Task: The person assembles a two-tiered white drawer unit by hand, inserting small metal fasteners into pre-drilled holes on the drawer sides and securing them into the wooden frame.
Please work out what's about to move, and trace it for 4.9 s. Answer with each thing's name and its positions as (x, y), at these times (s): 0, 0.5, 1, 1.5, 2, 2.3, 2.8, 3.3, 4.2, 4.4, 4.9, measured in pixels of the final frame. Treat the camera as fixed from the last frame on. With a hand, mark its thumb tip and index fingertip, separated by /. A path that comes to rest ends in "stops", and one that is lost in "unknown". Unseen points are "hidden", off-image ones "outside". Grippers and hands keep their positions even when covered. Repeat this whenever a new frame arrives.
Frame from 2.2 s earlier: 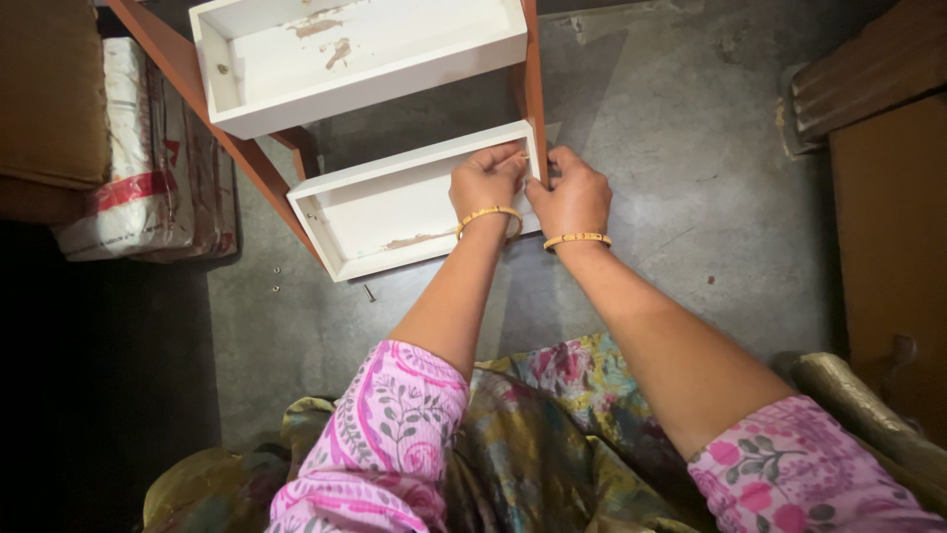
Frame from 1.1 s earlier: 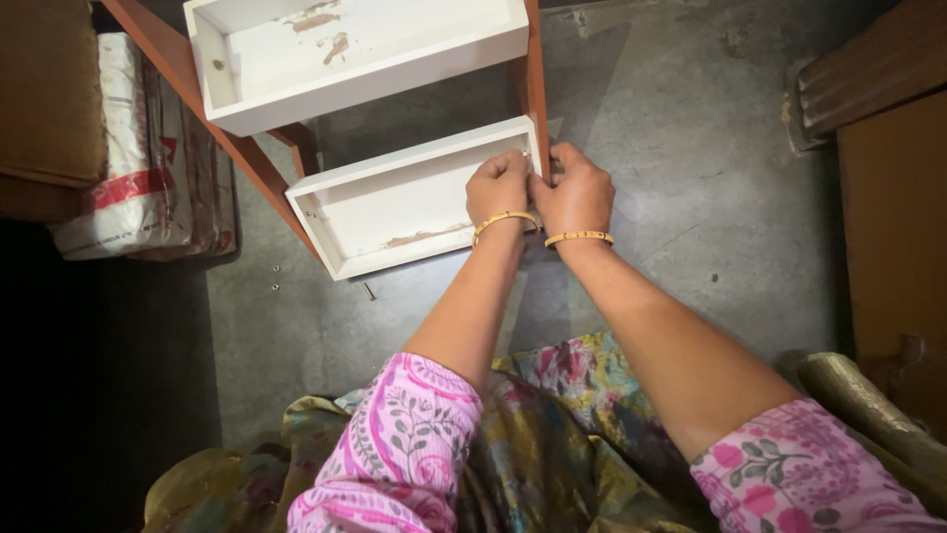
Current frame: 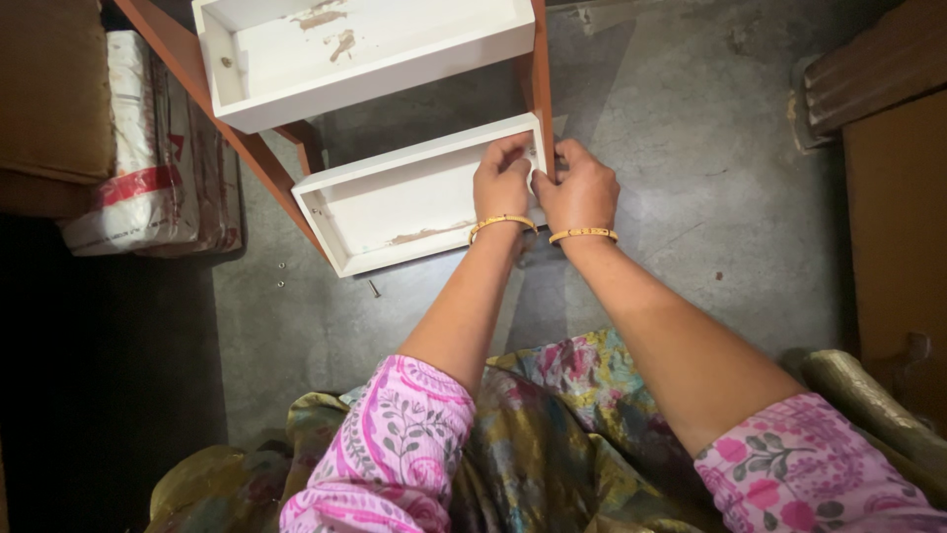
long metal bolt: (374, 289) (374, 289) (374, 289) (374, 289) (374, 289) (374, 289) (374, 289) (374, 289) (342, 278) (335, 276) (340, 269)
left hand: (523, 162)/(523, 138) (524, 164)/(532, 151) (517, 151)/(525, 150) (525, 144)/(528, 163) (532, 157)/(521, 139) (530, 140)/(526, 167) (529, 143)/(525, 143) (407, 191)/(405, 179) (299, 292)/(298, 285) (261, 286)/(248, 275) (268, 282)/(263, 282)
right hand: (538, 174)/(551, 153) (538, 176)/(551, 155) (536, 174)/(550, 154) (534, 171)/(550, 155) (537, 170)/(551, 154) (535, 173)/(551, 155) (536, 175)/(552, 158) (488, 181)/(504, 150) (363, 289)/(360, 286) (349, 281)/(340, 268) (376, 250)/(367, 247)

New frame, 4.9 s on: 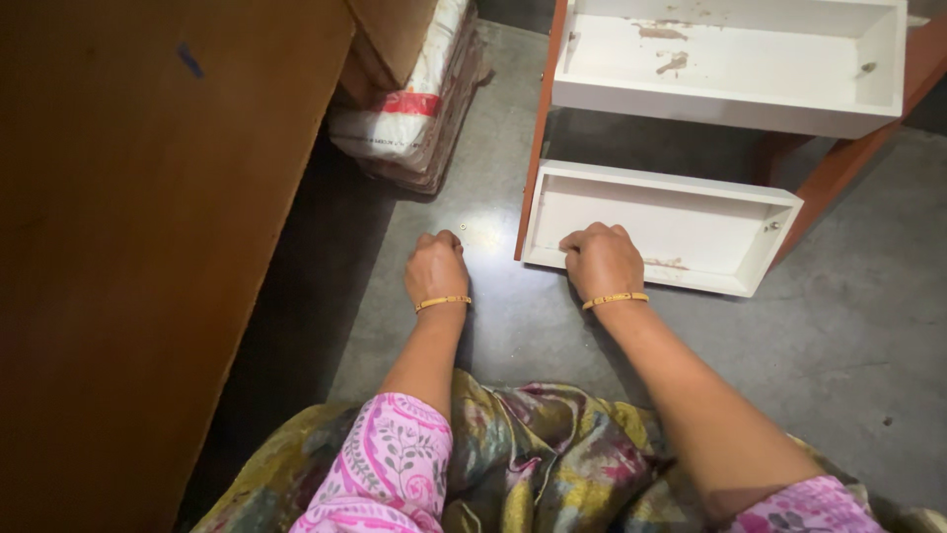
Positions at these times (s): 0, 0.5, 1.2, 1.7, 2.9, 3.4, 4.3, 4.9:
long metal bolt: (550, 257) (563, 252) (558, 257) (558, 258) hidden hidden (569, 254) (569, 254)
small metal nut: hidden hidden (456, 229) hidden (567, 237) (543, 211) (546, 199) (550, 200)
left hand: (458, 247)/(453, 246) (458, 222)/(461, 217) (452, 233)/(440, 220) (466, 230)/(458, 228) (557, 241)/(562, 227) (536, 215)/(519, 183) stops
right hand: (575, 253)/(565, 249) (569, 254)/(562, 246) (568, 258)/(558, 250) (563, 261)/(555, 253) (574, 233)/(568, 237) (548, 201)/(550, 203) (551, 202)/(550, 197) (562, 196)/(549, 216)

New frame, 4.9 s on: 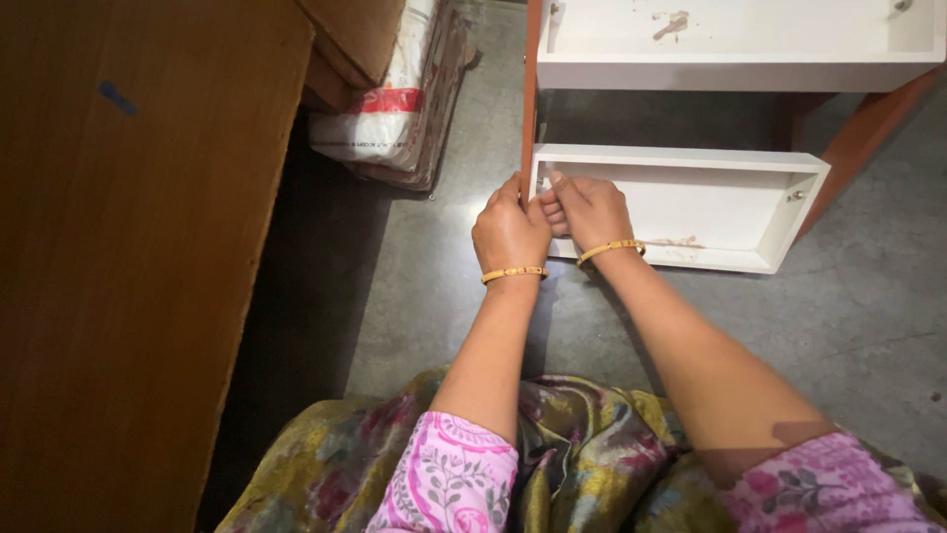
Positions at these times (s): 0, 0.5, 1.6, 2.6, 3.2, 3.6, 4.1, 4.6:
left hand: (533, 200)/(516, 175) (534, 199)/(516, 173) (531, 202)/(516, 176) (440, 211)/(430, 191) (482, 247)/(471, 248) (499, 246)/(495, 256) (516, 214)/(527, 226) (554, 225)/(559, 228)
right hand: (557, 178)/(546, 199) (567, 206)/(549, 187) (544, 193)/(541, 182) (563, 202)/(560, 203) (610, 211)/(607, 205) (580, 235)/(578, 236) (578, 232)/(577, 234) (561, 230)/(575, 223)

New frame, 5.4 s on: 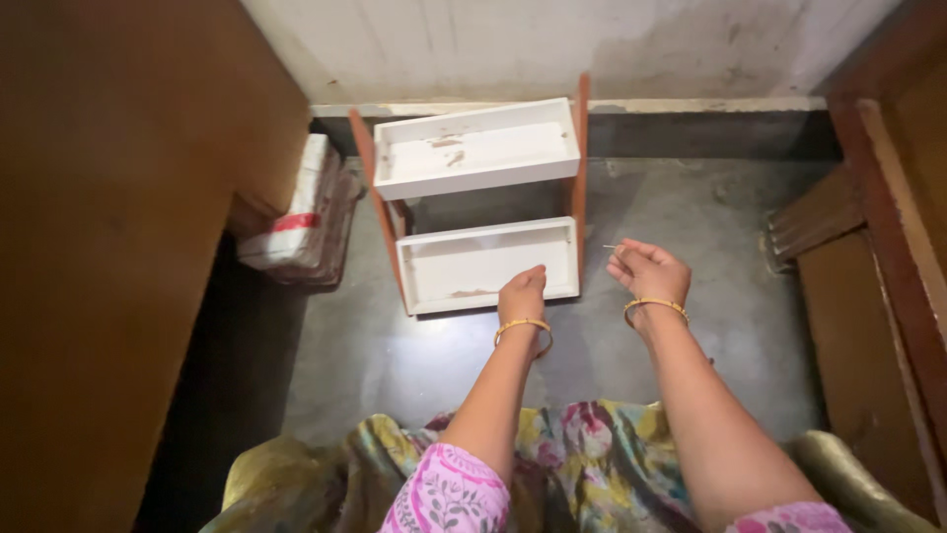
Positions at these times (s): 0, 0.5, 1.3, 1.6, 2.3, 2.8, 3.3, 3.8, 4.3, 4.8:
white wooden tray: (488, 266) (505, 255) (518, 263) (521, 264) (511, 265) (489, 269) (482, 272) (473, 278) stops
long metal bolt: (613, 246) (593, 251) hidden hidden hidden hidden hidden hidden hidden hidden
left hand: (543, 271)/(544, 268) (594, 277)/(571, 265) (596, 289)/(578, 288) (593, 294)/(577, 297) (593, 299)/(581, 270) (578, 301)/(566, 268) (586, 304)/(584, 311) (588, 307)/(589, 312) (584, 308)/(579, 311) (521, 236)/(557, 238)
right hand: (622, 250)/(622, 246) (603, 250)/(602, 245) (604, 254)/(600, 248) (604, 262)/(599, 258) (595, 271)/(595, 265) (595, 269)/(594, 265) (601, 263)/(599, 255) (589, 265)/(586, 259) (597, 270)/(590, 257) (555, 277)/(555, 262)

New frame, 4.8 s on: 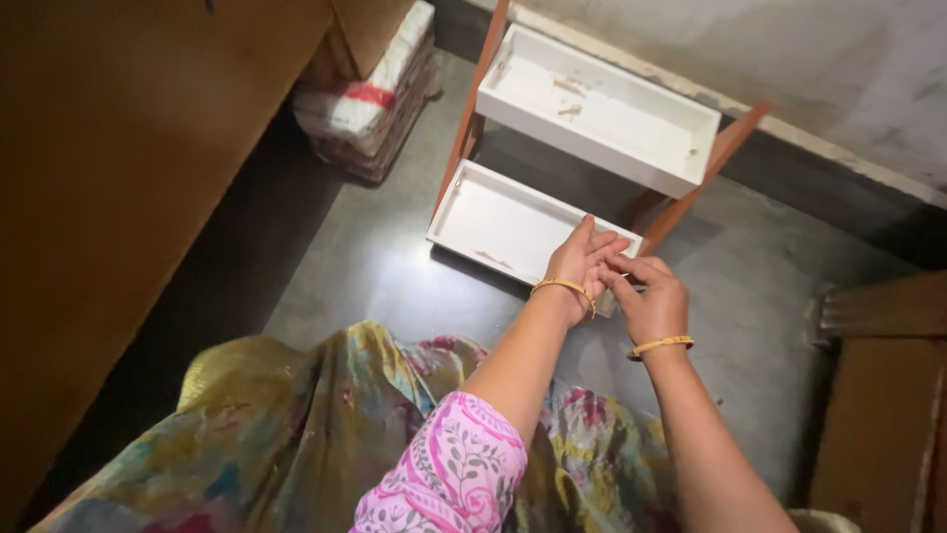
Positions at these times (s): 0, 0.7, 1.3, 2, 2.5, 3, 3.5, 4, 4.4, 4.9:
small metal nut: hidden (641, 262) hidden hidden (609, 276) (612, 276) (613, 277) hidden hidden hidden
left hand: (587, 219)/(616, 236) (635, 253)/(636, 262) (608, 260)/(605, 264) (602, 272)/(603, 277) (606, 276)/(606, 274) (599, 278)/(608, 271) (595, 274)/(597, 249) (597, 273)/(597, 248) (597, 266)/(600, 251) (621, 270)/(593, 275)
right hand: (611, 273)/(616, 259) (651, 277)/(652, 270) (654, 263)/(651, 255) (615, 291)/(624, 278) (612, 293)/(644, 273) stops

